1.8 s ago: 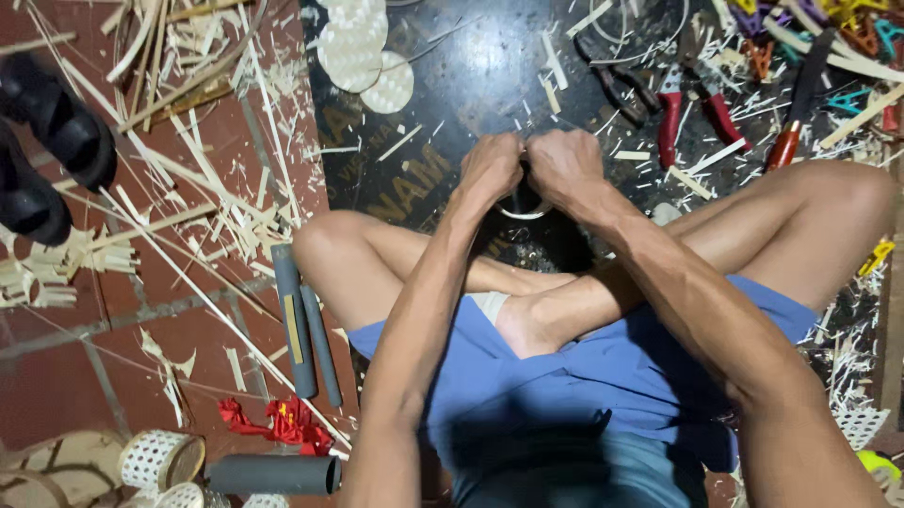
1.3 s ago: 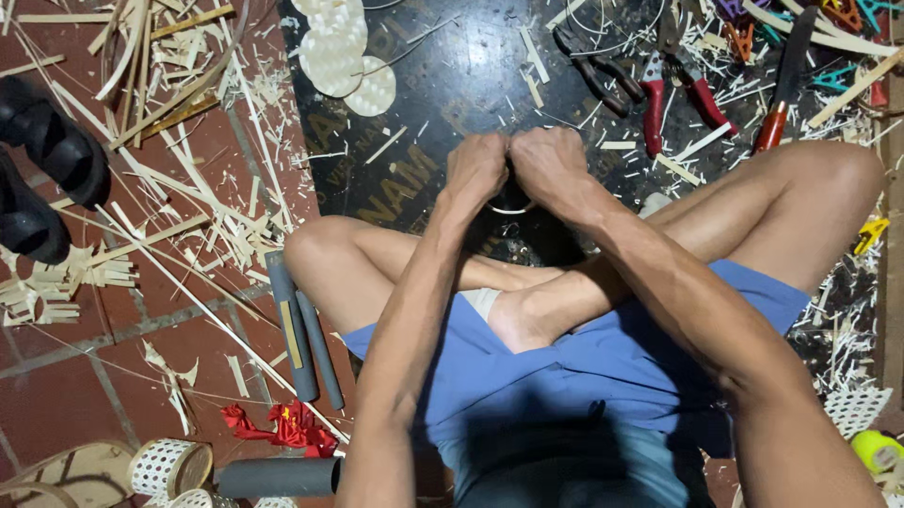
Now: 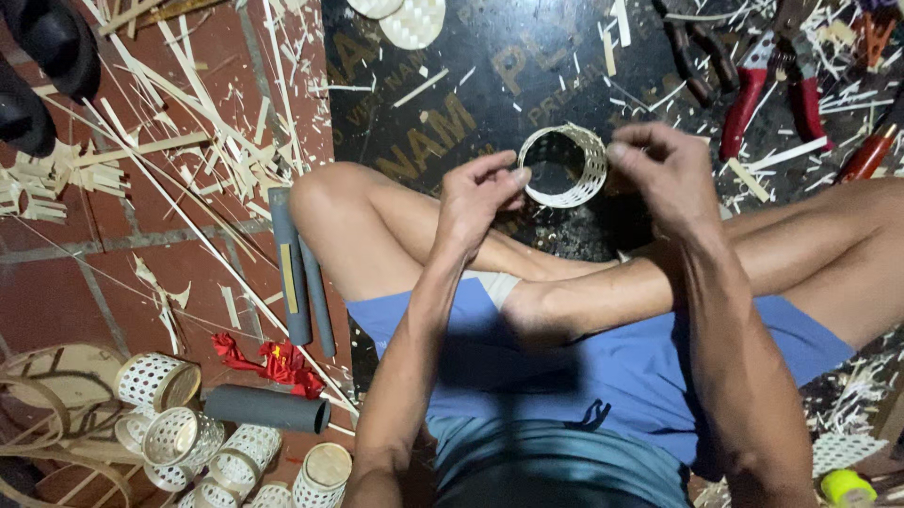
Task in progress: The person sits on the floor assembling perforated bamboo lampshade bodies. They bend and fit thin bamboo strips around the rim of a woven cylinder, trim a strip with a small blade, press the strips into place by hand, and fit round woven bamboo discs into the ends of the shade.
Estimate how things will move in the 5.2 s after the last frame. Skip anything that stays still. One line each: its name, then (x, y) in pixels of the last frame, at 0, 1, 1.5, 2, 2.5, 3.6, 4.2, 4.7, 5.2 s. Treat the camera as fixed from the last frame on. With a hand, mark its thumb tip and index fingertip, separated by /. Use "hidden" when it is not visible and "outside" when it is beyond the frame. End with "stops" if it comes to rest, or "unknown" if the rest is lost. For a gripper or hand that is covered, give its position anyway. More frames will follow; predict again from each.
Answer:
perforated woven bamboo cylinder: (562, 167) (572, 174) (590, 142) (577, 147) (564, 143) stops
left hand: (524, 173)/(518, 155) (533, 173)/(530, 155) (537, 199)/(537, 184) (528, 181)/(527, 157) (535, 170)/(526, 137) (494, 174)/(487, 150) (506, 171)/(502, 153) (507, 174)/(507, 156) (503, 143)/(498, 116)
right hand: (611, 153)/(610, 143) (602, 139)/(602, 128) (639, 182)/(651, 166) (618, 170)/(627, 154) (597, 156)/(598, 120) outside outside outside outside

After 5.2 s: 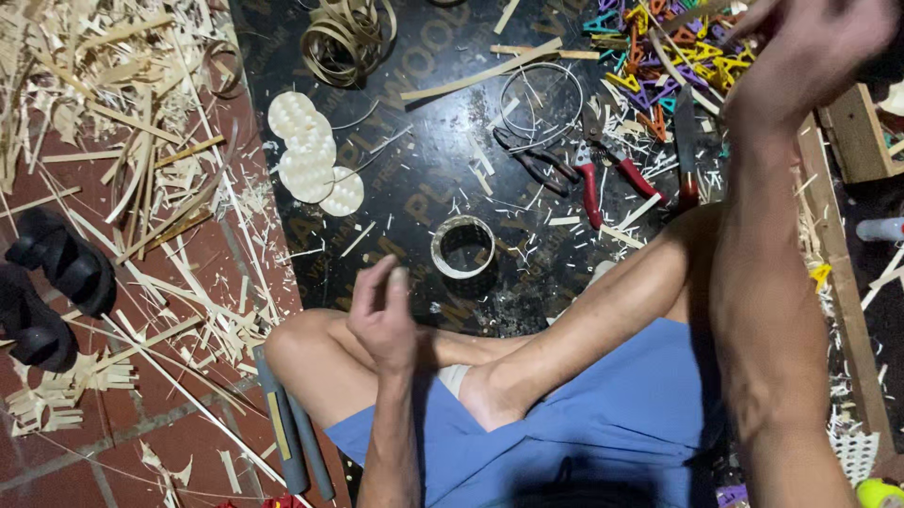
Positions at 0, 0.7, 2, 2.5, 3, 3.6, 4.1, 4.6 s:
long flat bamboo strip: (695, 16) (401, 285) (289, 422) (296, 431) (357, 374) outside outside (234, 487)
dark-handled pliers: (537, 159) (525, 150) (483, 317) (480, 328) (525, 291) (481, 302) (428, 364) (448, 350)
left hand: (400, 266)/(391, 249) (433, 260)/(441, 241) (425, 322)/(427, 312) (425, 332)/(424, 324) (346, 365)/(354, 356) (135, 439)/(168, 418) (402, 359)/(398, 341) (416, 355)/(409, 339)
right hand: outside (538, 181)/(542, 159) (498, 332)/(521, 331) (500, 349)/(518, 354) (535, 305)/(525, 292) (519, 333)/(513, 321) (476, 345)/(460, 340) (494, 338)/(494, 335)

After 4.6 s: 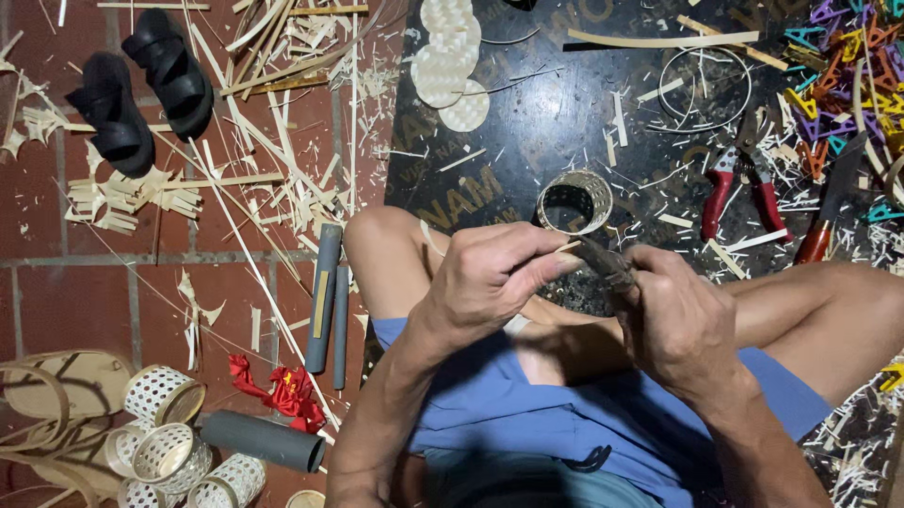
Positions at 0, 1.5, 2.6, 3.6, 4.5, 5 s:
long flat bamboo strip: (561, 250) (556, 262) (587, 238) (614, 321) (638, 367) (686, 338)
dark-handled pliers: (610, 268) (594, 286) (648, 185) stops
knife with red-brown handle: (832, 203) (832, 203) (847, 178) (656, 356) (672, 399) (816, 388)
left hand: (567, 263)/(565, 245) (556, 277)/(553, 267) (578, 247)/(591, 218) (599, 329)/(624, 306) (627, 373)/(643, 353) (684, 331)/(692, 294)
right hand: (623, 285)/(639, 278) (597, 308)/(601, 292) (800, 192)/(870, 177) (687, 386)/(633, 331) (680, 436)/(628, 371) (805, 411)/(705, 321)

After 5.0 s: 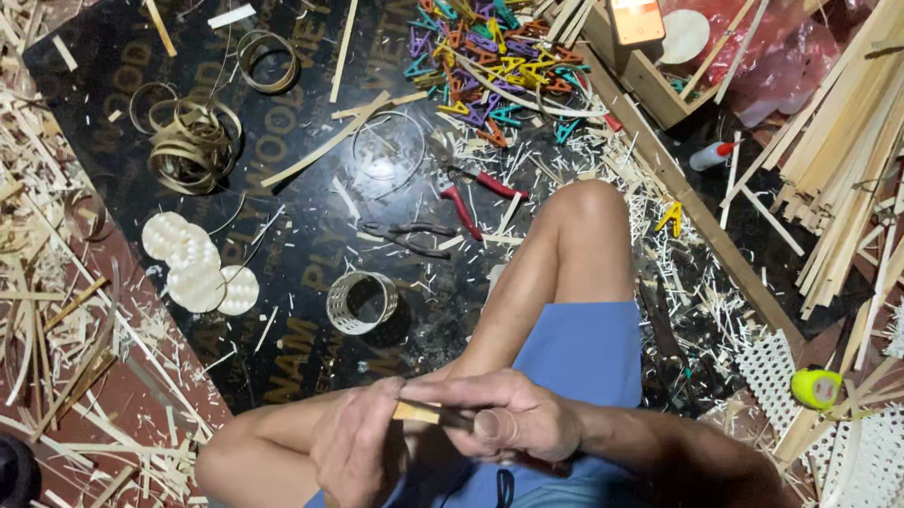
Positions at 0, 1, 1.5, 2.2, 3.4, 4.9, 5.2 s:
long flat bamboo strip: (414, 412) (511, 324) (594, 333) (472, 236) (297, 283) (412, 289) (398, 317)
knife with red-brown handle: (459, 419) (579, 362) (528, 386) (476, 341) (430, 202) stops
thin curved bamboo sliver: hidden (564, 314) (620, 295) (507, 198) (278, 299) stops
left hand: (417, 401)/(386, 382) (487, 319)/(466, 292) (451, 320)/(437, 296) (392, 244)/(386, 227) (296, 310)/(299, 316) (309, 364)/(311, 339) (274, 393)/(286, 374)
right hand: (493, 420)/(416, 388) (533, 345)/(476, 308) (492, 341)/(448, 301) (435, 285)/(413, 257) (368, 188)/(358, 171) (495, 204)/(484, 214) (481, 223)/(467, 239)

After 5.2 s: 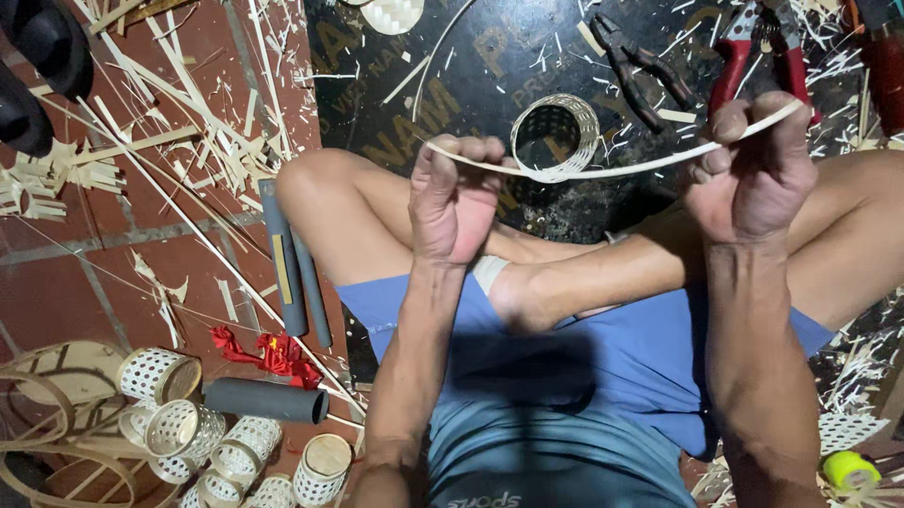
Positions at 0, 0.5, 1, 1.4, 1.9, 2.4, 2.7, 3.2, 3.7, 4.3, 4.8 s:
long flat bamboo strip: (621, 171) (561, 125) (555, 102) (553, 98) (559, 94) (557, 95) (557, 95) (549, 91) (552, 91) (554, 96) (548, 104)
left hand: (440, 163)/(461, 150) (546, 222)/(557, 210) (550, 202)/(561, 184) (559, 180)/(567, 164) (561, 171)/(569, 157) (541, 172)/(546, 171) (543, 177)/(547, 170) (528, 183)/(544, 151) (524, 183)/(540, 159) (523, 181)/(536, 161) (517, 193)/(530, 167)
right hand: (802, 121)/(763, 130) (623, 216)/(597, 202) (622, 204)/(597, 178) (616, 189)/(591, 170) (614, 192)/(593, 173) (608, 186)/(586, 167) (604, 185)/(587, 164) (595, 186)/(580, 165) (599, 186)/(582, 166) (600, 193)/(583, 172) (589, 174)/(578, 157)

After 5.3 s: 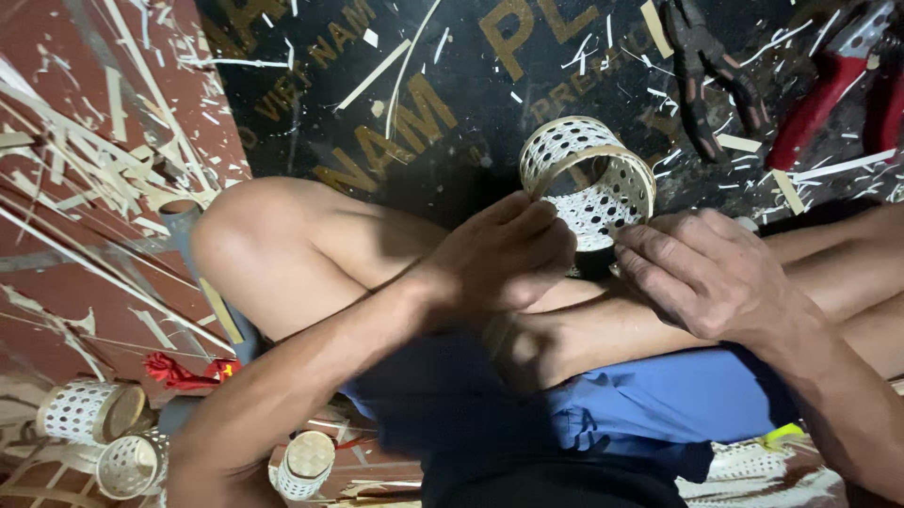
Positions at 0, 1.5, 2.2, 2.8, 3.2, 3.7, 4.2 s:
perforated woven bamboo cylinder: (585, 181) (598, 194) (593, 183) (585, 179) (595, 185) (621, 225) (698, 361)
long flat bamboo strip: (593, 151) (602, 156) (605, 151) (592, 153) (603, 160) (628, 204) (715, 332)
left hand: (548, 268)/(561, 251) (553, 272)/(562, 266) (554, 272)/(550, 270) (555, 268)/(559, 266) (561, 278)/(563, 276) (560, 317)/(568, 307) (561, 385)/(563, 433)
right hand: (634, 270)/(625, 247) (614, 257)/(608, 237) (590, 228)/(597, 221) (593, 230)/(597, 229) (610, 244)/(617, 248) (695, 269)/(705, 228) (770, 378)/(804, 354)

